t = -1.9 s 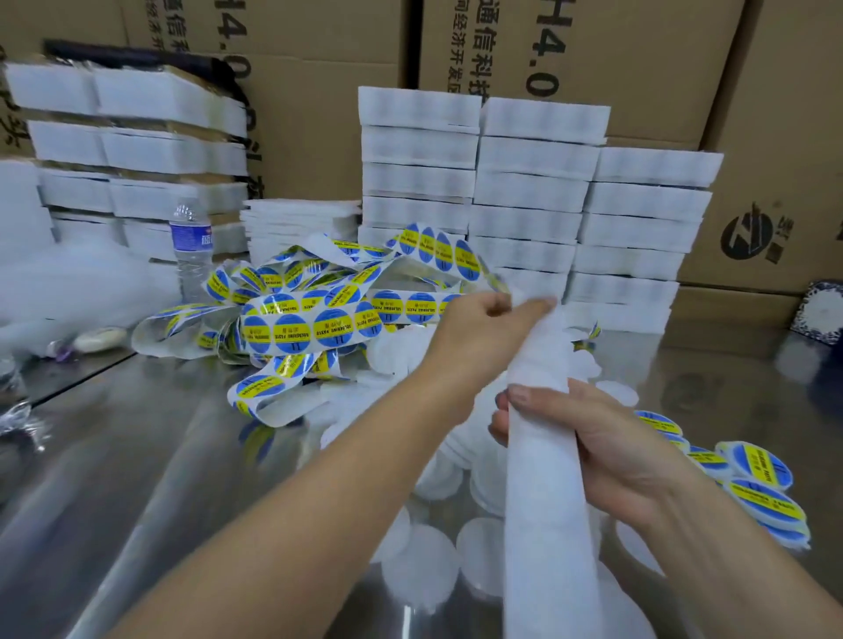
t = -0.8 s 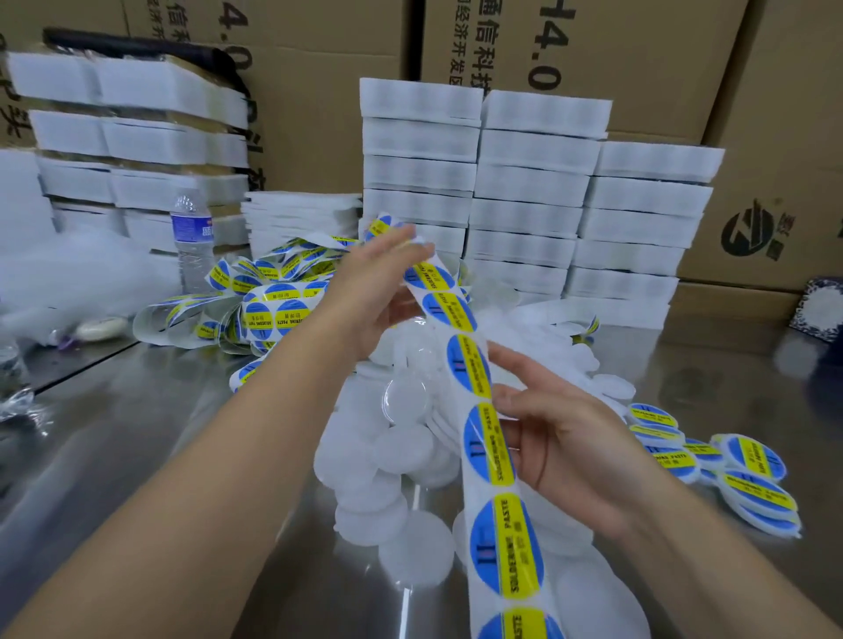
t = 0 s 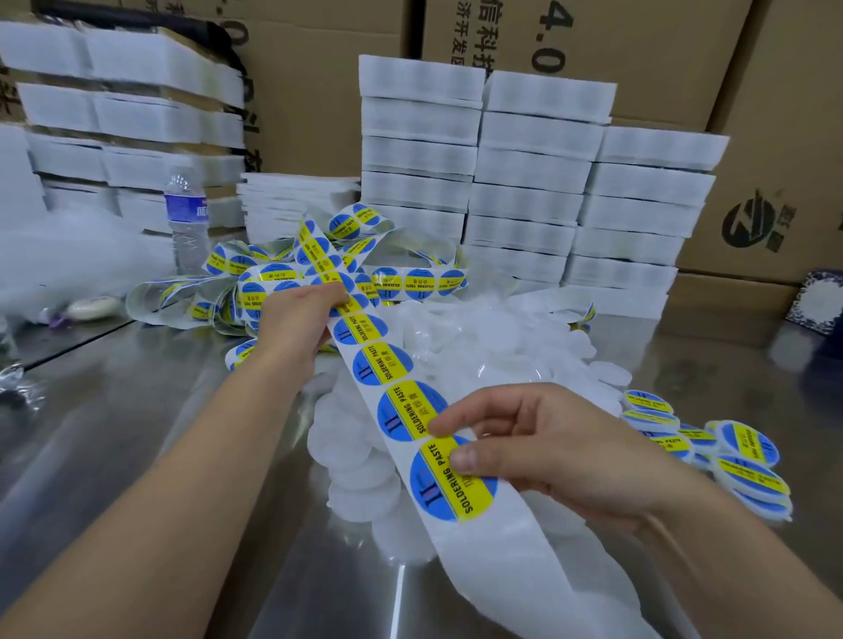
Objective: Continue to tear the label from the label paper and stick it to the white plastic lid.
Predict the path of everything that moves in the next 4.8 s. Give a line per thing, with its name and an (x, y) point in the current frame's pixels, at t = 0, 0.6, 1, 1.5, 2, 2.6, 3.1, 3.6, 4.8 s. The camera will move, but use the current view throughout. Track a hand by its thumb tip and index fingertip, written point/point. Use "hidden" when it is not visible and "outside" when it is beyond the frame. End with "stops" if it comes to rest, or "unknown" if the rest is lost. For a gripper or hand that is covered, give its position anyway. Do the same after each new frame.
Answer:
long strip of label paper: (369, 349) (367, 349) (351, 345) (389, 360) (415, 371) (459, 378) stops
round blue and yellow label: (452, 480) (430, 501) (555, 580) hidden hidden (559, 361) (588, 331) (554, 357) (516, 379)
white plastic lid: hidden hidden hidden (645, 515) (640, 484) (523, 400) (525, 384) (510, 381) (515, 380)
round blue and yellow label: (412, 411) (398, 424) (375, 485) (440, 521) (471, 560) (559, 591) (560, 581) (549, 577) (552, 576)
round blue and yellow label: (382, 364) (376, 371) (362, 414) (416, 447) (442, 469) (515, 501) (515, 493) stops
left hand: (346, 298)/(342, 300) (371, 313)/(379, 294) (347, 316)/(366, 298) (409, 348)/(407, 311) (437, 358)/(456, 341) (504, 405)/(514, 390) (511, 388)/(511, 400) (496, 385)/(502, 397) (496, 385)/(506, 398)
right hand: (445, 482)/(421, 438) (418, 483)/(421, 476) (646, 618)/(608, 569) (661, 539)/(596, 385) (619, 511)/(593, 380) (533, 369)/(545, 331) (577, 347)/(568, 321) (612, 355)/(567, 342) (571, 358)/(533, 350)

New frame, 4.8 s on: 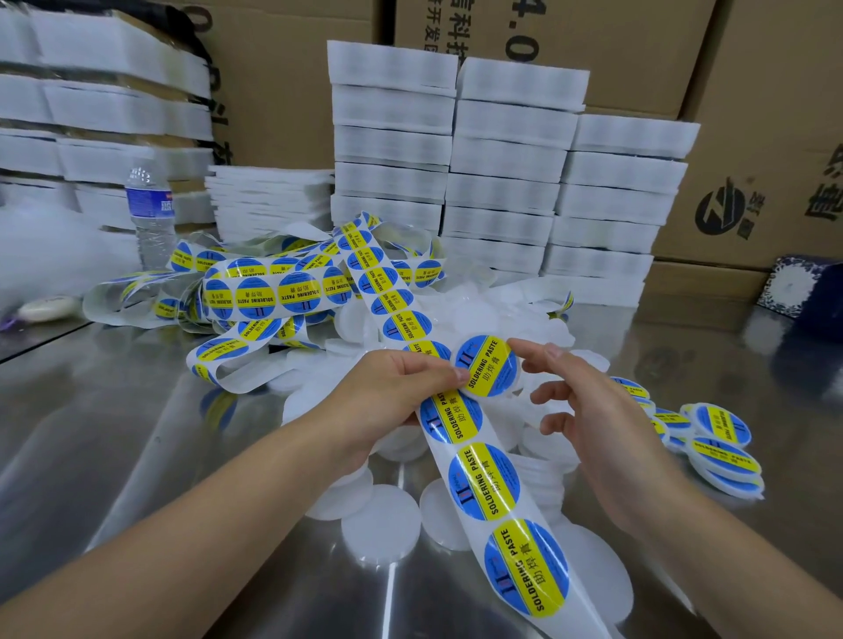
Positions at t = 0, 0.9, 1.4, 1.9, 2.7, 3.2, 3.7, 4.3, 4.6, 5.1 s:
long strip of label paper: (429, 362) (432, 362) (450, 372) (457, 381) (452, 382) (441, 376) (431, 371) (426, 368) stops
round blue and yellow label: (486, 366) (491, 368) (518, 387) (521, 406) (630, 353) (669, 397) (694, 425) stops
white plastic lid: (486, 368) (491, 369) (518, 387) (523, 406) (632, 354) (669, 398) (694, 428) stops
round blue and yellow label: (527, 567) (529, 573) (557, 599) (562, 622) (551, 575) (502, 513) (474, 495) (472, 462) (479, 464) (483, 446)
round blue and yellow label: (483, 481) (486, 485) (510, 502) (514, 524) (505, 487) (469, 436) (452, 420) (446, 397) stops
left hand: (469, 374)/(479, 387) (478, 379)/(484, 388) (501, 422)/(503, 413) (512, 447)/(497, 448) (504, 432)/(494, 386) (471, 386)/(470, 362) (451, 371)/(453, 356) (441, 358)/(441, 346) stops
right hand: (543, 344)/(504, 337) (536, 359)/(521, 342) (482, 382)/(489, 368) (484, 380)/(513, 420) (619, 336)/(618, 342) (683, 381)/(684, 372) (468, 445)/(466, 409) (475, 436)/(469, 407) (481, 429)/(478, 415) (480, 440)/(475, 418)

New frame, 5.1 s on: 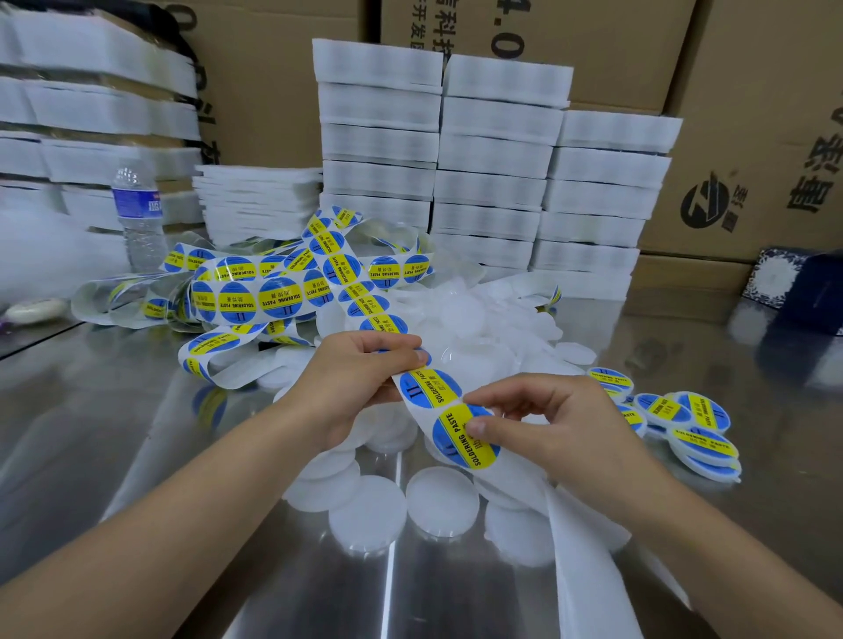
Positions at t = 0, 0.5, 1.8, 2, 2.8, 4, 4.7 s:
round blue and yellow label: (466, 436) (484, 414) (551, 328) (558, 319) (507, 320) (471, 365) (468, 367)
white plastic lid: hidden hidden (526, 419) (522, 392) (470, 380) (471, 367) (469, 368)
round blue and yellow label: (429, 389) (429, 381) (436, 432) (444, 442) (457, 442) (455, 433) (453, 431)
left hand: (426, 357)/(425, 345) (424, 355)/(426, 338) (419, 375)/(448, 371) (434, 374)/(455, 378) (450, 368)/(455, 384) stops
right hand: (461, 429)/(456, 408) (529, 431)/(518, 414) (519, 387)/(523, 321) (532, 358)/(549, 301) (487, 396)/(488, 333) (508, 377)/(481, 348) (502, 381)/(481, 349)

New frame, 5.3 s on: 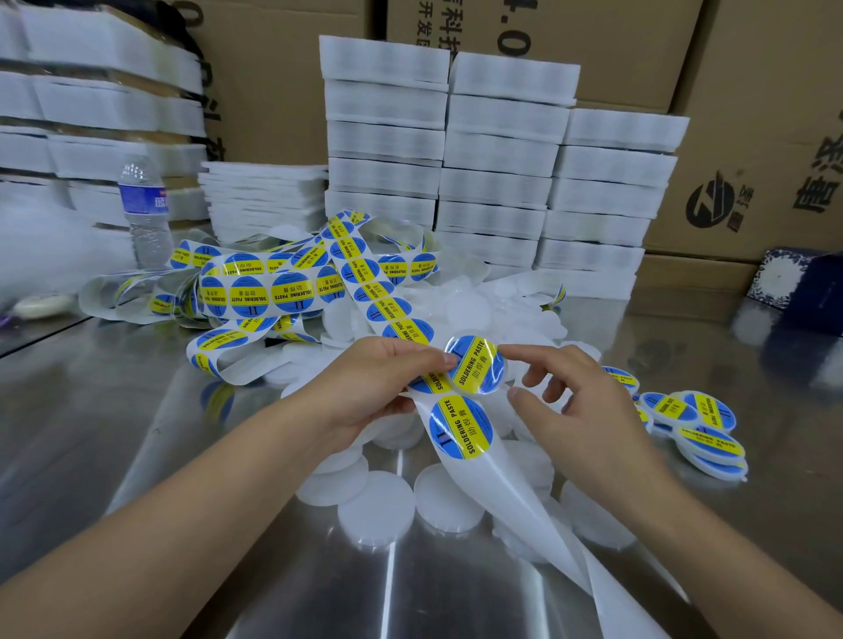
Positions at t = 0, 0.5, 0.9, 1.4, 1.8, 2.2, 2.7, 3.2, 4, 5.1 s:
long strip of label paper: (421, 365) (421, 364) (424, 369) (450, 372) (450, 377) (450, 381) (450, 381) (451, 383) (451, 381) (442, 366)
round blue and yellow label: (474, 365) (473, 367) (475, 374) (513, 374) (515, 386) (514, 394) (511, 395) (514, 397) (515, 390) (624, 411)
white plastic lid: (474, 365) (473, 367) (476, 374) (514, 374) (514, 386) (514, 394) (511, 395) (515, 397) (515, 390) (624, 413)
round blue and yellow label: (461, 427) (459, 428) (460, 434) (491, 446) (490, 460) (488, 471) (488, 476) (490, 480) (488, 472) (472, 415)
left hand: (457, 361)/(467, 375) (461, 362)/(464, 376) (462, 369)/(468, 377) (490, 384)/(498, 392) (499, 414)/(501, 402) (509, 422)/(502, 422) (507, 422)/(492, 430) (509, 425)/(487, 438) (499, 429)/(497, 418) (487, 393)/(486, 362)
right hand: (510, 388)/(488, 348) (513, 388)/(493, 349) (521, 398)/(507, 372) (491, 377)/(489, 358) (483, 370)/(487, 382) (483, 376)/(493, 408) (508, 356)/(524, 419) (515, 346)/(532, 417) (515, 350)/(521, 402) (538, 359)/(532, 350)

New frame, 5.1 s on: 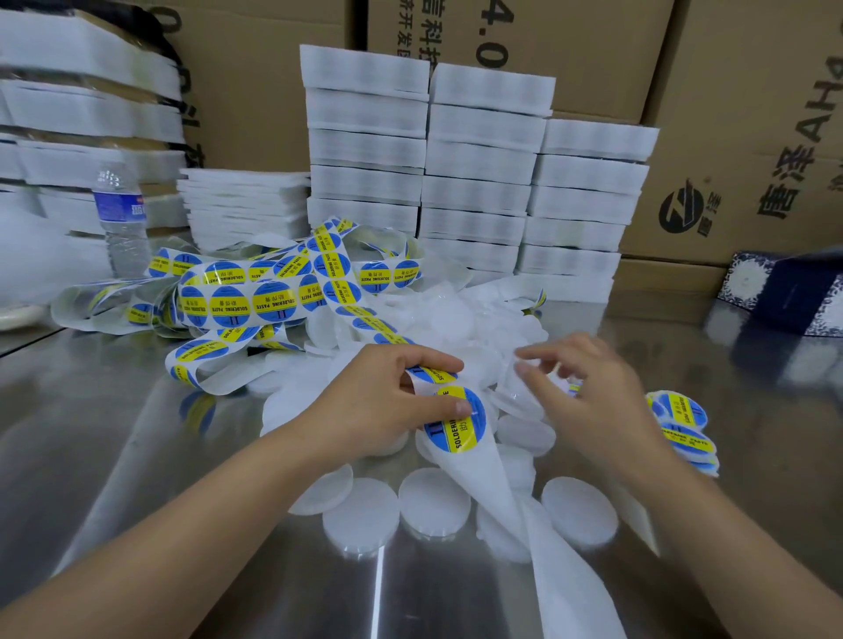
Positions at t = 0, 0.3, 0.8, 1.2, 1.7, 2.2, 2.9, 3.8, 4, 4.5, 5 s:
long strip of label paper: (424, 372) (419, 376) (424, 384) (420, 384) (426, 382) (410, 380) stops
round blue and yellow label: (597, 411) (630, 417) stops
white plastic lid: (597, 413) (630, 419) stops
round blue and yellow label: (454, 419) (453, 415) (450, 433) (447, 431) (447, 444) hidden hidden hidden hidden hidden hidden
white plastic lid: hidden hidden hidden hidden hidden (504, 465) (499, 472) (495, 473) (501, 470) (492, 397) (467, 382)
left hand: (468, 397)/(467, 367) (467, 395)/(463, 378) (470, 412)/(468, 399) (460, 408)/(463, 398) (470, 426)/(462, 374) (419, 375)/(447, 383) (399, 386)/(446, 385) (404, 381)/(448, 388) (404, 381)/(448, 388) (457, 378)/(461, 405) (451, 381)/(460, 395)
right hand: (518, 363)/(512, 354) (483, 393)/(463, 375) (474, 406)/(459, 395) (474, 404)/(456, 395) (458, 396)/(450, 422) (513, 336)/(532, 416) (469, 466)/(488, 348) (457, 461)/(480, 350) (469, 465)/(480, 352) (462, 426)/(483, 322) (492, 386)/(497, 322)

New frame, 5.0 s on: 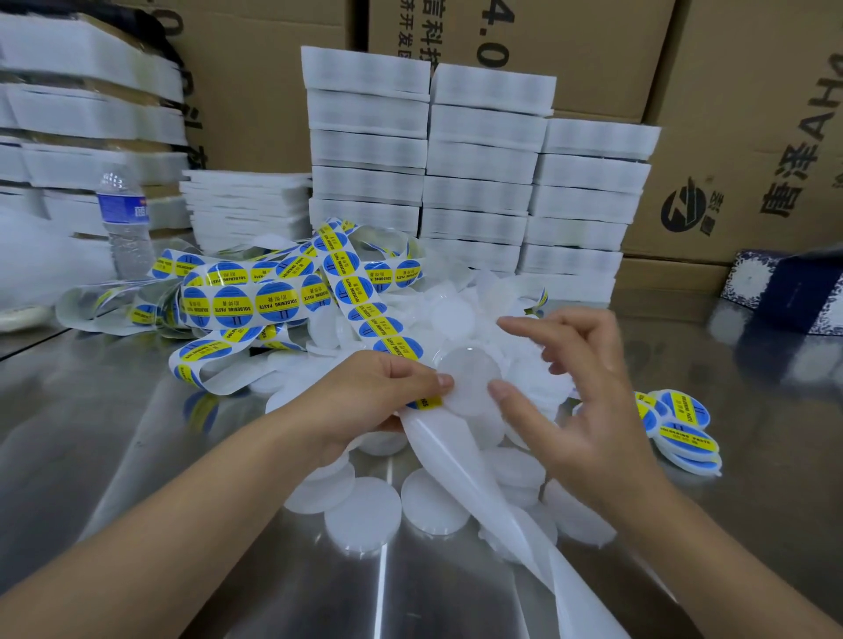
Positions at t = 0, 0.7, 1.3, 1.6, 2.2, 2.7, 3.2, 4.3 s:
long strip of label paper: (411, 378) (411, 376) (412, 373) (411, 373) (410, 374) (413, 375) (427, 388) (440, 396)
round blue and yellow label: hidden (469, 363) (463, 368) (462, 368) (461, 373) (469, 374) (486, 388) (497, 402)
white plastic lid: (469, 381) (467, 372) (465, 372) (462, 371) (461, 374) (469, 375) (487, 388) (497, 402)
left hand: (453, 381)/(462, 394) (451, 374)/(460, 386) (452, 373)/(461, 382) (451, 373)/(460, 380) (451, 375)/(460, 381) (453, 380)/(459, 387) (470, 399)/(468, 421) (490, 442)/(492, 448)
right hand: (494, 385)/(499, 321) (522, 351)/(486, 354) (509, 360)/(478, 362) (510, 358)/(479, 351) (487, 383)/(468, 367) (485, 370)/(477, 368) (459, 398)/(470, 377) (485, 371)/(491, 419)

